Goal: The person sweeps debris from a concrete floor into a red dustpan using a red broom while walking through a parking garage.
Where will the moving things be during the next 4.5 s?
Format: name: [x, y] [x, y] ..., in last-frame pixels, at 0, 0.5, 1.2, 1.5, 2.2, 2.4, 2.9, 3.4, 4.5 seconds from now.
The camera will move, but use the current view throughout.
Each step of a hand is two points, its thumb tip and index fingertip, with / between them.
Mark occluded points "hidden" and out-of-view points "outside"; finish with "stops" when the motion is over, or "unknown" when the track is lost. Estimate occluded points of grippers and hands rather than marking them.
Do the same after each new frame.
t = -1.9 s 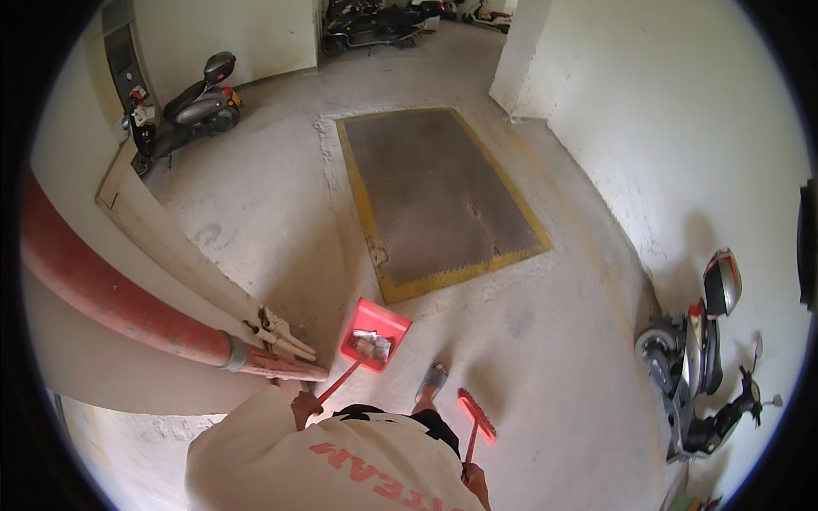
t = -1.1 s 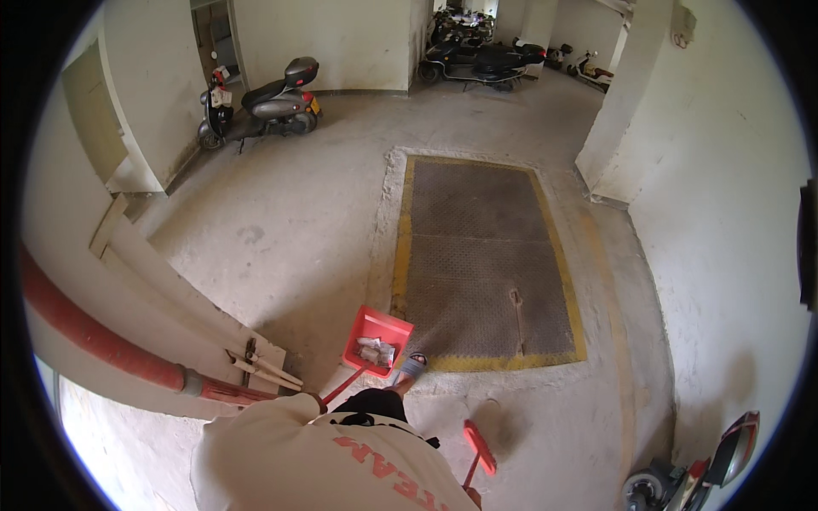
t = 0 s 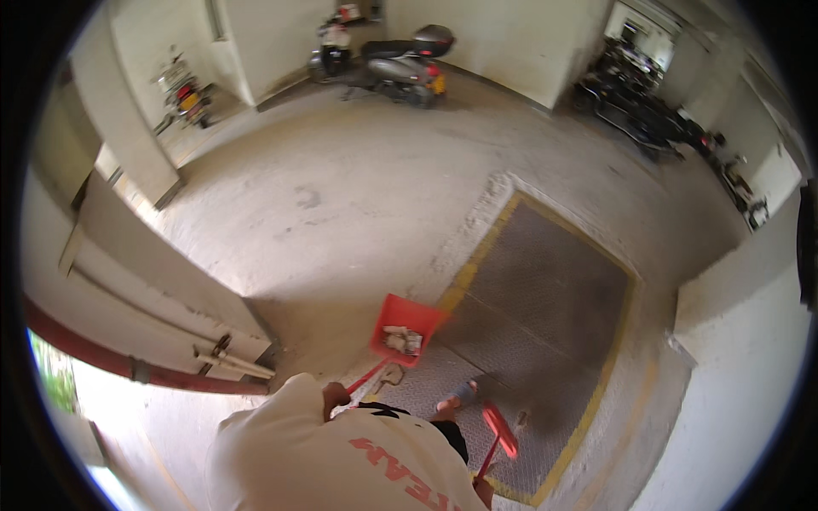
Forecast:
red long-handled dustpan: [405, 331] [432, 306] [534, 248] [559, 234] [554, 204] [572, 194] [589, 186] [604, 176] [653, 190]
red broom: [498, 434] [540, 411] [579, 398] [607, 337] [634, 290] [642, 283] [647, 267] [653, 257] [679, 242]
left hand: [342, 402]/[340, 400] [390, 377]/[376, 372] [498, 298]/[490, 299] [518, 276]/[513, 276] [543, 252]/[537, 252] [570, 238]/[560, 240] [582, 213]/[574, 212] [586, 185]/[582, 183] [638, 185]/[632, 182]
right hand: [475, 474]/[473, 476] [519, 446]/[517, 447] [566, 390]/[562, 393] [598, 353]/[594, 356] [630, 274]/[627, 278] [637, 264]/[635, 268] [646, 275]/[645, 281] [643, 262]/[642, 267] [675, 237]/[673, 240]

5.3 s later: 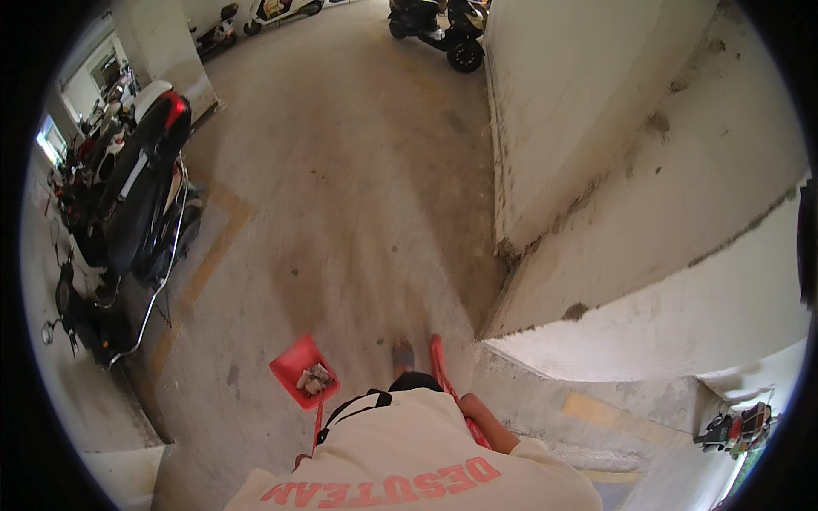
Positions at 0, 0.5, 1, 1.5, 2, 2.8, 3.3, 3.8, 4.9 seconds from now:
red long-handled dustpan: [304, 372] [307, 285] [331, 222] [336, 194] [349, 149] [394, 117] [403, 112] [420, 109] [424, 115]
red broom: [440, 365] [451, 324] [450, 288] [452, 205] [465, 100] [467, 91] [477, 120] stops
left hand: [321, 444]/[310, 450] [312, 390]/[299, 391] [304, 300]/[294, 303] [302, 259]/[291, 263] [319, 194]/[308, 199] [350, 140]/[343, 143] [356, 132]/[349, 131] [368, 123]/[362, 122] [368, 121]/[361, 120]
right hand: [452, 405]/[460, 408] [459, 365]/[465, 372] [447, 319]/[459, 328] [446, 237]/[446, 242] [456, 143]/[456, 143] [462, 127]/[462, 129] [451, 157]/[457, 162] [449, 153]/[457, 153] [448, 143]/[451, 149]

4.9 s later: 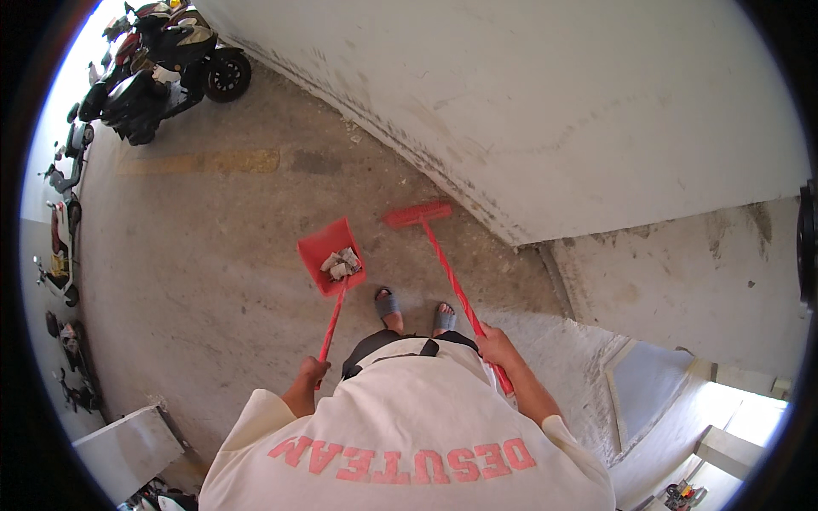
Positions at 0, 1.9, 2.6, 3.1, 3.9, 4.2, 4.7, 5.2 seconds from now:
red long-handled dustpan: [332, 258] [346, 254] [358, 250] [359, 252] [357, 266] [350, 266] [375, 257] [396, 254]
red broom: [421, 216] [441, 217] [452, 233] [459, 230] [420, 214] [444, 245] [465, 242] [537, 289]
left hand: [330, 365]/[323, 372] [332, 353]/[323, 359] [331, 345]/[321, 348] [329, 338]/[319, 341] [326, 347]/[315, 351] [319, 347]/[309, 345] [318, 319]/[313, 320] [330, 294]/[326, 291]
right hand: [481, 338]/[477, 323] [491, 345]/[489, 329] [496, 359]/[493, 345] [505, 364]/[500, 352] [477, 336]/[476, 318] [494, 370]/[497, 354] [489, 372]/[489, 358] [540, 399]/[538, 397]

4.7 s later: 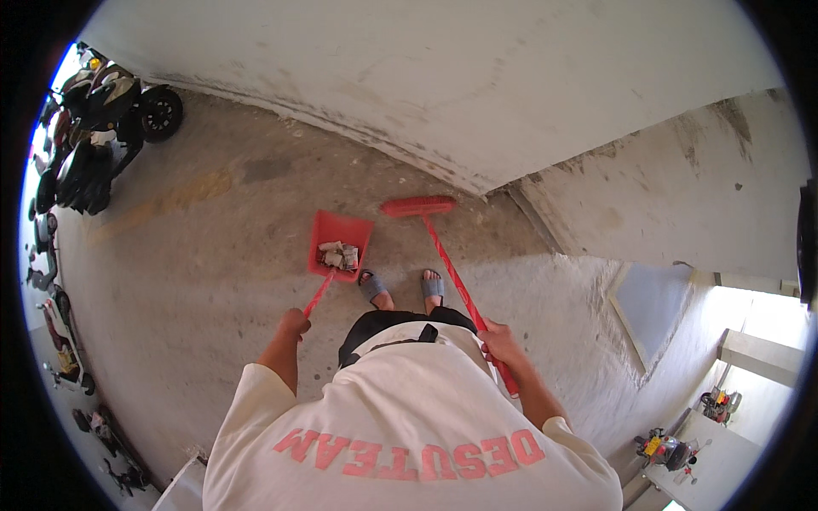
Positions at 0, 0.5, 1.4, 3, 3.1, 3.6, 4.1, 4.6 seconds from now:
red long-handled dustpan: [340, 247] [359, 238] [353, 242] [340, 242] [337, 243] [332, 244] [314, 256] [311, 268]
red broom: [421, 207] [508, 235] [489, 228] [485, 222] [480, 224] [440, 212] [380, 199] [388, 225]
left hand: [304, 325]/[300, 327] [307, 297]/[303, 295] [303, 290]/[300, 284] [295, 289]/[294, 286] [293, 289]/[292, 286] [284, 296]/[282, 291] [267, 340]/[266, 334] [264, 348]/[263, 343]
right hand: [482, 332]/[479, 317] [543, 346]/[540, 345] [495, 330]/[494, 332] [500, 331]/[497, 328] [490, 330]/[488, 329] [486, 331]/[481, 321] [468, 319]/[461, 303] [506, 323]/[502, 305]

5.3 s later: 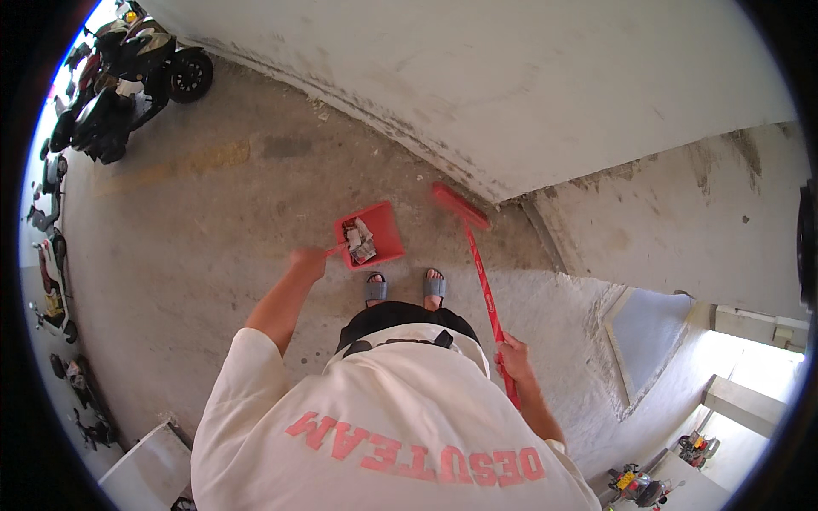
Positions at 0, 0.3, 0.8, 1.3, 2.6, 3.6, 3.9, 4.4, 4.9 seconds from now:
red long-handled dustpan: [368, 236] [365, 236] [357, 238] [360, 238] [330, 254] [296, 277] [295, 277] [300, 268] [257, 276]
red broom: [461, 208] [446, 214] [365, 218] [390, 211] [373, 203] [279, 250] [269, 219] [301, 191] [315, 180]
left hand: [315, 267]/[315, 262] [327, 255]/[328, 248] [329, 256]/[330, 250] [333, 253]/[332, 248] [301, 279]/[301, 277] [282, 318]/[280, 316] [283, 325]/[283, 321] [303, 337]/[300, 334] [331, 347]/[330, 352]
right hand: [501, 343]/[499, 331] [475, 349]/[472, 344] [471, 364]/[461, 355] [457, 348]/[451, 337] [455, 352]/[451, 328] [415, 317]/[402, 306] [415, 311]/[405, 287] [416, 232]/[413, 233] [360, 177]/[362, 179]

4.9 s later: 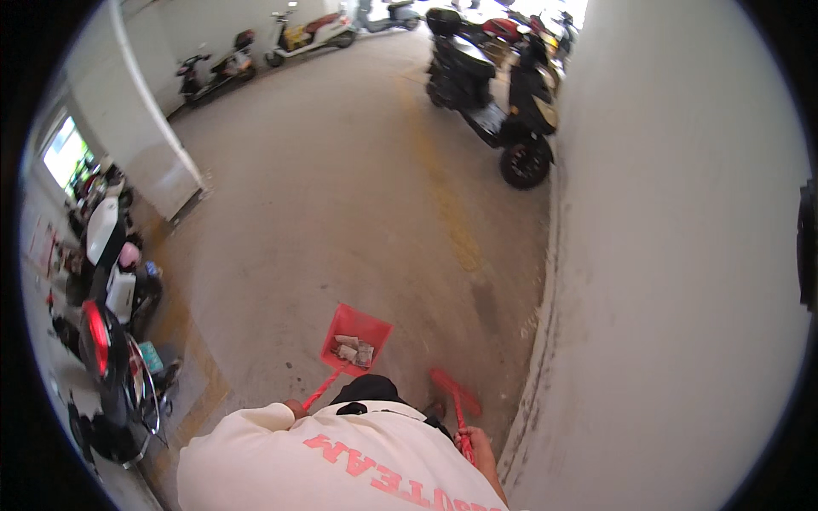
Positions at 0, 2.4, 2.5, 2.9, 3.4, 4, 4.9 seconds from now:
red long-handled dustpan: [355, 341] [323, 171] [321, 163] [317, 137] [323, 141] [326, 116] [330, 86]
red broom: [455, 392] hidden hidden hidden [407, 114] [424, 107] [389, 78]
left hand: [308, 423]/[303, 419] [339, 208]/[338, 213] [340, 198]/[339, 203] [338, 169]/[340, 172] [352, 155]/[352, 165] [332, 134]/[331, 137] [333, 94]/[333, 98]

